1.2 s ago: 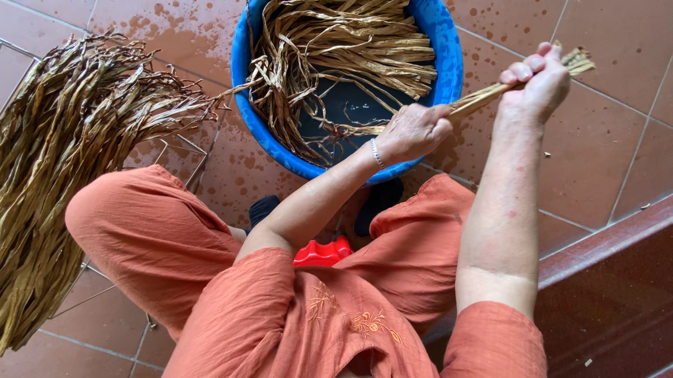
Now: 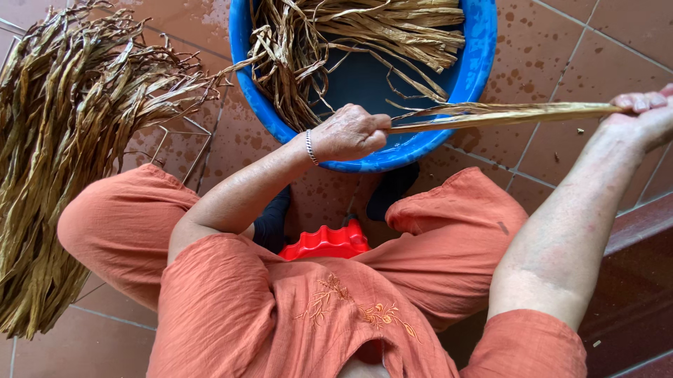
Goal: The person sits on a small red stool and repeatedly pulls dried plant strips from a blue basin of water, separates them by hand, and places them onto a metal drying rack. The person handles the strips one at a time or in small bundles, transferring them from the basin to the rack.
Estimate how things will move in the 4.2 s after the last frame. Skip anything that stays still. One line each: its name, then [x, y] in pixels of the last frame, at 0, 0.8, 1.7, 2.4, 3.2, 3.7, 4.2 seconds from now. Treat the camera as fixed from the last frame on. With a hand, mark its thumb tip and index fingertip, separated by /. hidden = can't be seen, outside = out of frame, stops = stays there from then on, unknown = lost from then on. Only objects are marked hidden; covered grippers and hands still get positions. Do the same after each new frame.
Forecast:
small bundle of dried plant strips: [494, 113] [506, 118] [497, 130] [485, 70] [526, 15] [523, 35] [518, 90]
left hand: [379, 135]/[378, 137] [333, 117]/[333, 118] [428, 82]/[433, 77] [497, 4]/outside [517, 43]/[508, 46] [470, 77]/[468, 74] [396, 125]/[404, 120]

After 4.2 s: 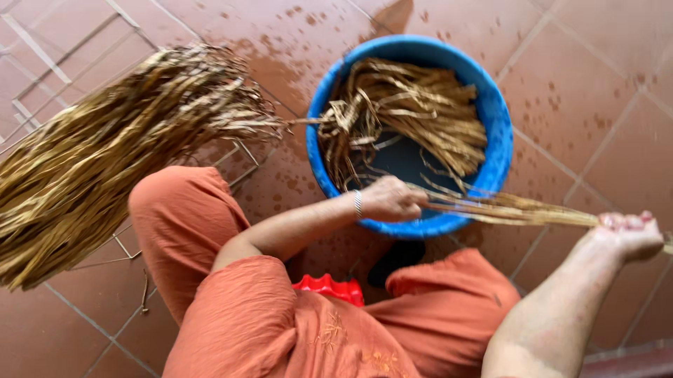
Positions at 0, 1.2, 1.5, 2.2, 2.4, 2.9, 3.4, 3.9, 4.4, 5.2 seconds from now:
small bundle of dried plant strips: [517, 212] [490, 223] [489, 225] [476, 216] [475, 217] [507, 212] [506, 221] [520, 236] [491, 211] [476, 220]
left hand: [418, 208]/[424, 207] [444, 193]/[458, 184] [482, 177]/[485, 166] [514, 181]/[516, 176] [515, 189]/[504, 190] [476, 221]/[469, 226] [431, 224]/[424, 227] [385, 205]/[384, 208] [383, 182]/[388, 175] [385, 186]/[386, 182]
right hand: [662, 211]/[653, 212] [520, 190]/[511, 189] [514, 179]/[521, 178] [530, 173]/[518, 171] [544, 176]/[527, 174] [603, 194]/[587, 192] [635, 223]/[620, 220] [655, 273]/[652, 272] [579, 199]/[571, 193] [512, 179]/[509, 181]

